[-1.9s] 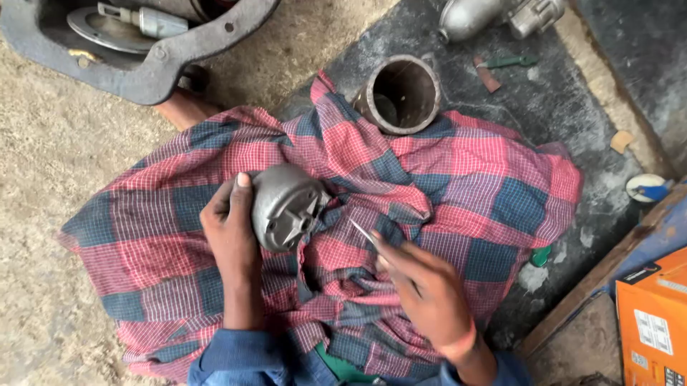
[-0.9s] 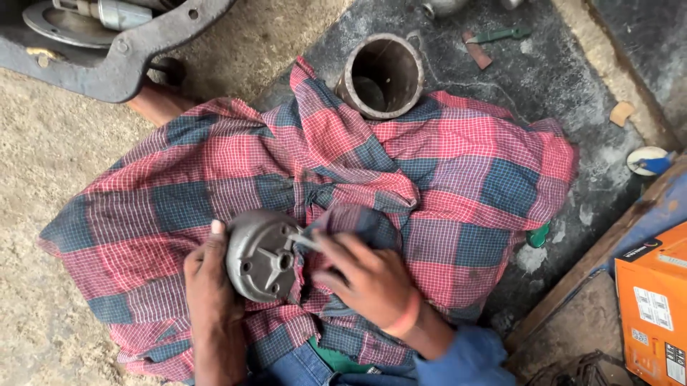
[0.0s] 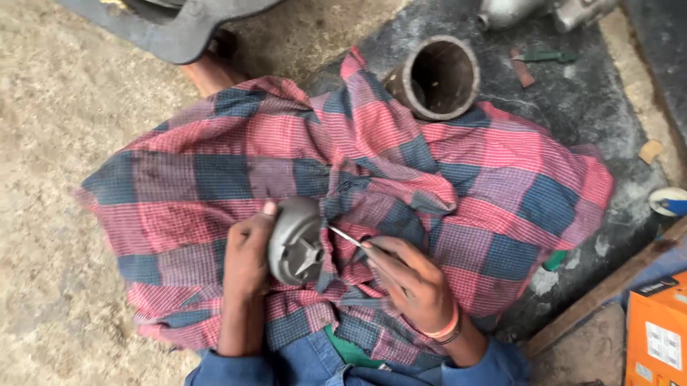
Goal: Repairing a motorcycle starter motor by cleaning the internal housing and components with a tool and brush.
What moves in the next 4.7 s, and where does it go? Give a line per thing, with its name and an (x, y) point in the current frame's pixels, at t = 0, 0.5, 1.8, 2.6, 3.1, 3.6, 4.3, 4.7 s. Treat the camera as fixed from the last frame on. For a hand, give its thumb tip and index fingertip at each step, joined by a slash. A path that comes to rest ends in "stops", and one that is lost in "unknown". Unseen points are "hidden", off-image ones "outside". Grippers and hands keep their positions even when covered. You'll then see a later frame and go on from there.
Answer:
round grey metal motor end cap: (297, 242) (308, 243) (324, 239) (335, 241) (256, 214) (304, 209) (324, 216) (336, 212)
thin yellow-handled screwdriver: (362, 247) (374, 252) (396, 242) hidden hidden (354, 255) (354, 265) (370, 264)
pink and blue checked cloth: (349, 200) (347, 200) (368, 210) (362, 202) (363, 206) (369, 197) (356, 194) (351, 191)
left hand: (268, 207)/(289, 225) (307, 233)/(312, 241) (324, 236)/(320, 244) (322, 243)/(321, 252) (231, 212)/(244, 209) (262, 193)/(279, 210) (312, 211)/(316, 204) (335, 217)/(322, 224)
right hand: (371, 265)/(366, 246) (384, 261)/(369, 252) (388, 237)/(390, 249) (412, 263)/(401, 252) (444, 278)/(426, 278) (361, 270)/(355, 245) (364, 272)/(356, 250) (372, 271)/(365, 273)

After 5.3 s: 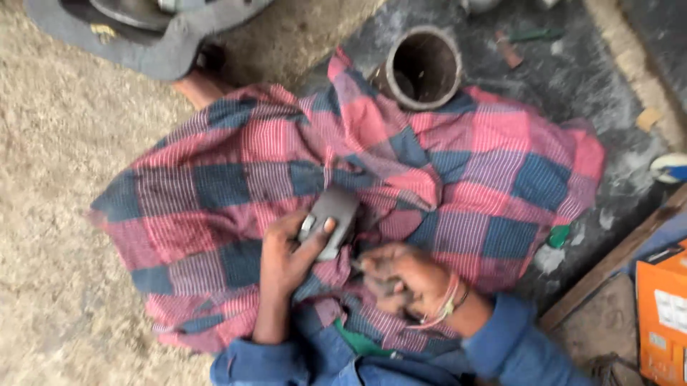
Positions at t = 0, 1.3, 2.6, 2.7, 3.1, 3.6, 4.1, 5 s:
round grey metal motor end cap: (331, 221) (267, 225) (276, 223) (276, 223) (289, 220) (301, 213) (267, 221) (278, 221)
thin yellow-handled screwdriver: (367, 268) (336, 274) (340, 267) (333, 274) (343, 272) (347, 268) (363, 242) hidden
left hand: (331, 227)/(317, 239) (210, 215)/(237, 207) (224, 210)/(249, 207) (225, 208)/(250, 208) (252, 208)/(266, 231) (267, 211)/(274, 233) (212, 222)/(244, 209) (236, 216)/(260, 234)
right hand: (364, 283)/(355, 271) (349, 288)/(337, 267) (349, 278)/(336, 261) (345, 287)/(330, 264) (349, 276)/(337, 263) (358, 274)/(340, 271) (372, 259)/(361, 233) (361, 242)/(348, 219)

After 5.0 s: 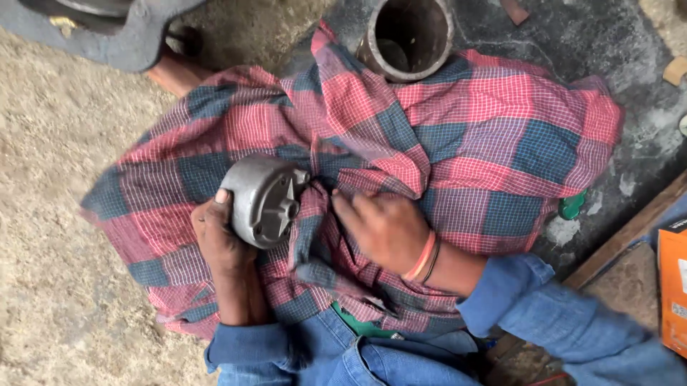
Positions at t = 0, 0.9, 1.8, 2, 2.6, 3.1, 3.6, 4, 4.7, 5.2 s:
round grey metal motor end cap: (264, 200) (241, 192) (256, 202) (259, 199) (294, 239) (342, 307) (300, 298) (235, 225) (202, 217) (235, 208)
thin yellow-handled screwdriver: hidden (360, 226) (330, 199) (334, 192) hidden hidden hidden hidden (363, 192) (437, 129)
pink and blue checked cloth: (341, 182) (341, 174) (336, 180) (340, 177) (330, 189) (310, 187) (307, 187) (311, 189) (333, 179) (338, 173)
left hand: (219, 199)/(247, 216) (199, 196)/(229, 211) (201, 198)/(237, 201) (213, 195)/(241, 214) (311, 315)/(280, 299) (333, 342)/(338, 333) (284, 372)/(286, 359) (219, 244)/(218, 255) (135, 230)/(171, 195) (160, 213)/(196, 188)
right hand: (352, 217)/(336, 194) (380, 240)/(358, 240) (347, 218)/(334, 187) (356, 206)/(339, 187) (371, 221)/(357, 212) (373, 236)/(358, 232) (380, 237)/(375, 243) (334, 211)/(317, 193) (334, 204)/(332, 180) (414, 140)/(409, 140)

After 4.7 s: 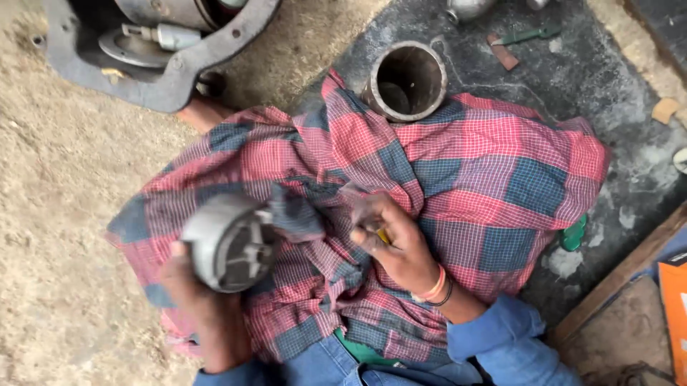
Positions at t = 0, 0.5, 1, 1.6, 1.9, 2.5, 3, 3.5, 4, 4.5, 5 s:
round grey metal motor end cap: (229, 242) (257, 236) (241, 239) (261, 240) (276, 216) (327, 235) (321, 259) (320, 276) (313, 285) stops
thin yellow-handled screwdriver: (376, 228) (444, 175) (439, 189) (458, 196) (455, 194) (458, 193) (483, 200) (475, 220) (424, 295) (408, 289) (389, 282)
pink and blue checked cloth: (349, 214) (354, 210) (357, 202) (366, 206) (369, 208) (362, 204) (342, 220) (348, 222) (362, 213) (350, 219) (353, 217)
left hand: (171, 251)/(203, 221) (192, 237)/(224, 216) (181, 240)/(219, 213) (194, 244)/(238, 218) (310, 267)/(285, 254) (321, 283)/(312, 248) (314, 234)/(309, 214) (322, 240)/(310, 237) (318, 255)/(309, 245) (326, 251)/(302, 251) (330, 254)/(307, 249)
right hand: (349, 238)/(347, 216) (423, 183)/(419, 183) (416, 203)/(417, 204) (426, 213)/(424, 208) (430, 215)/(425, 198) (437, 206)/(430, 181) (468, 203)/(459, 191) (466, 203)/(463, 189) (474, 316)/(475, 299) (375, 295)/(374, 289) (392, 289)/(394, 286)

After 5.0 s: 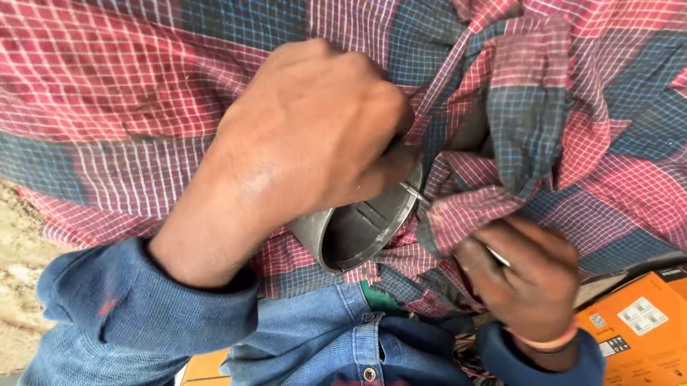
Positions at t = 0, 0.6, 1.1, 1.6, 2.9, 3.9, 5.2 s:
round grey metal motor end cap: (352, 204) (344, 204) (353, 198) (357, 197) (366, 186) (360, 182) (359, 187)
thin yellow-handled screwdriver: (462, 225) (471, 236) (458, 225) (480, 227) (479, 208) (470, 197) (486, 274)
pink and blue checked cloth: (429, 102) (424, 101) (437, 104) (439, 97) (443, 90) (437, 88) (432, 89)
left hand: (398, 156)/(352, 134) (402, 137)/(354, 134) (405, 144)/(362, 130) (409, 143)/(377, 123) (404, 137)/(378, 117) (407, 134)/(379, 114) (385, 138)/(374, 114)
right hand: (461, 236)/(471, 233) (482, 254)/(501, 248) (454, 218)/(468, 209) (468, 207)/(481, 213) (474, 212)/(478, 205) (472, 204)/(476, 208) (461, 258)/(464, 242)

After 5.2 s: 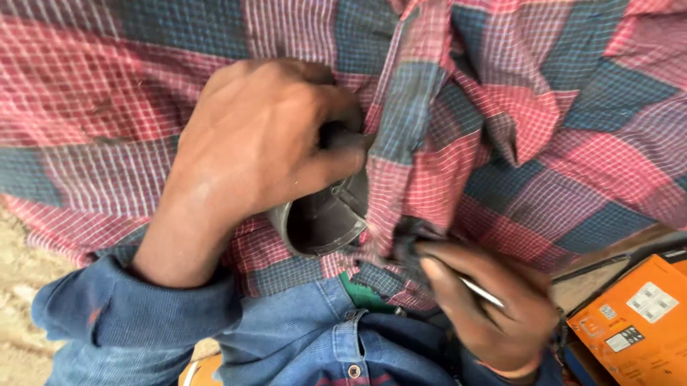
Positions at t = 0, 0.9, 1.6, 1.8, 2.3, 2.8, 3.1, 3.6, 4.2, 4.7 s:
thin yellow-handled screwdriver: (451, 273) (425, 265) (395, 255) (386, 252) (365, 245) (376, 253) (389, 244) (391, 243) (389, 241) (373, 255)
pink and blue checked cloth: (392, 102) (402, 103) (379, 101) (376, 100) (372, 99) (374, 98) (379, 98) (373, 102) stops
left hand: (348, 149)/(338, 127) (369, 141)/(349, 119) (346, 137)/(324, 116) (346, 139)/(324, 115) (347, 134)/(320, 113) (351, 137)/(321, 111) (351, 135)/(325, 110) (346, 137)/(325, 110) (343, 139)/(320, 113) (346, 137)/(319, 114)
right hand: (427, 260)/(429, 244) (398, 252)/(400, 242) (382, 265)/(381, 252) (385, 273)/(375, 255) (390, 266)/(374, 255) (400, 262)/(379, 248) (404, 256)/(388, 246) (398, 257)/(378, 248) stops

